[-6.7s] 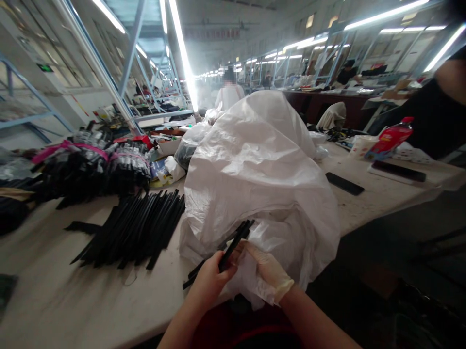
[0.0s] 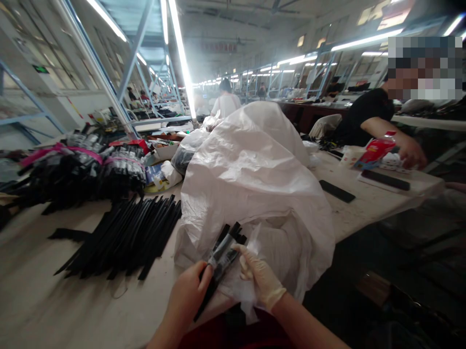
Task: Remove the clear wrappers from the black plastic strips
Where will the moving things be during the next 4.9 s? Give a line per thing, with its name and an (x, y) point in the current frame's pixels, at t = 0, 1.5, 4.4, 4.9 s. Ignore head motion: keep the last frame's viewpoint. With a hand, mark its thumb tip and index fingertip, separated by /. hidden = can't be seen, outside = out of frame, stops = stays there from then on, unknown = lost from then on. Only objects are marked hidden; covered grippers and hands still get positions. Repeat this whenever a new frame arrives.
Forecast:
bunch of clear plastic wrappers: hidden (238, 280) (256, 261) (249, 273)
handful of black plastic strips: hidden hidden (203, 269) (208, 252)
left hand: (213, 265)/(215, 274) (222, 257)/(221, 263) (212, 293)/(211, 291) (216, 269)/(215, 272)

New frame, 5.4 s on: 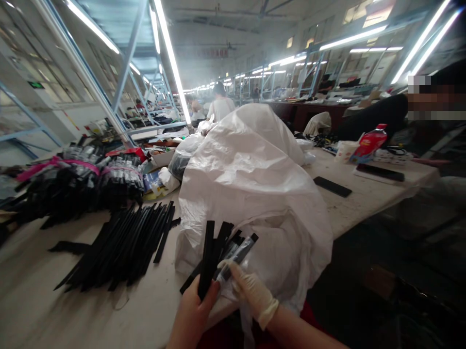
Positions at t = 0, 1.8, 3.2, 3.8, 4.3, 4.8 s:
bunch of clear plastic wrappers: (242, 286) hidden (251, 284) (241, 302) (254, 281) (246, 277)
handful of black plastic strips: (210, 262) (223, 279) (216, 273) (216, 271) (202, 266) (212, 265)
left hand: (216, 280)/(215, 285) (224, 305)/(222, 317) (223, 291)/(223, 294) (220, 290)/(218, 300) (198, 276)/(204, 262) (216, 274)/(217, 270)

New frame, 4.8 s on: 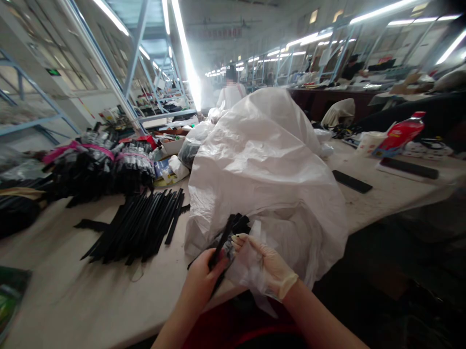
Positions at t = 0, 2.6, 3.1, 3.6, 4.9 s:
bunch of clear plastic wrappers: (251, 264) (265, 273) (259, 268) (254, 264) (263, 251)
handful of black plastic strips: (218, 250) (211, 265) (216, 258) (206, 245) (239, 273)
left hand: (222, 259)/(223, 255) (221, 277)/(223, 278) (223, 270)/(223, 276) (210, 251)/(212, 253) (238, 287)/(241, 303)
right hand: (246, 237)/(242, 234) (240, 253)/(237, 254) unknown

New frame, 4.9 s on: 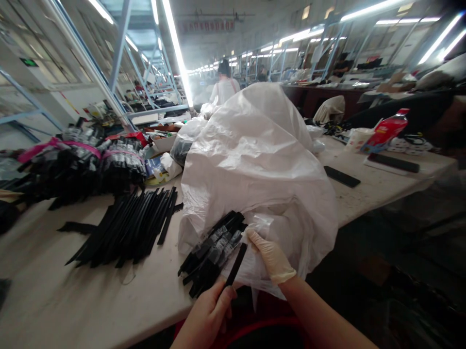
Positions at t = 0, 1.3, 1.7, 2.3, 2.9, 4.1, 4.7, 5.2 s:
bunch of clear plastic wrappers: (258, 247) hidden (256, 258) (244, 263) (237, 265) (253, 274) (241, 231) (245, 278)
handful of black plastic strips: (233, 271) (229, 261) (222, 258) stops
left hand: (233, 284)/(237, 299) (222, 275)/(223, 288) (204, 245)/(203, 239) (236, 253)/(234, 260) (200, 227)/(200, 227) (250, 288)/(256, 288) (210, 257)/(208, 258) (238, 257)/(237, 263)

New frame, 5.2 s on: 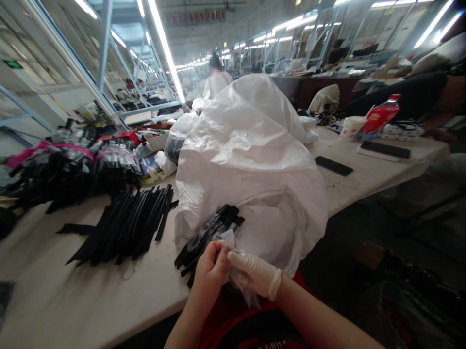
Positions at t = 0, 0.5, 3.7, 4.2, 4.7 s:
bunch of clear plastic wrappers: (237, 267) (238, 270) (246, 243) (250, 245) (232, 270)
handful of black plastic strips: hidden hidden (187, 270) (195, 279) (206, 247)
left hand: (230, 248)/(230, 254) (219, 240)/(219, 248) (191, 296)/(193, 291) (191, 295)/(195, 291) (209, 269)/(209, 265)
right hand: (228, 254)/(226, 267) (234, 277)/(227, 268) (234, 227)/(236, 235) (237, 235)/(236, 239) (219, 259)/(224, 272)

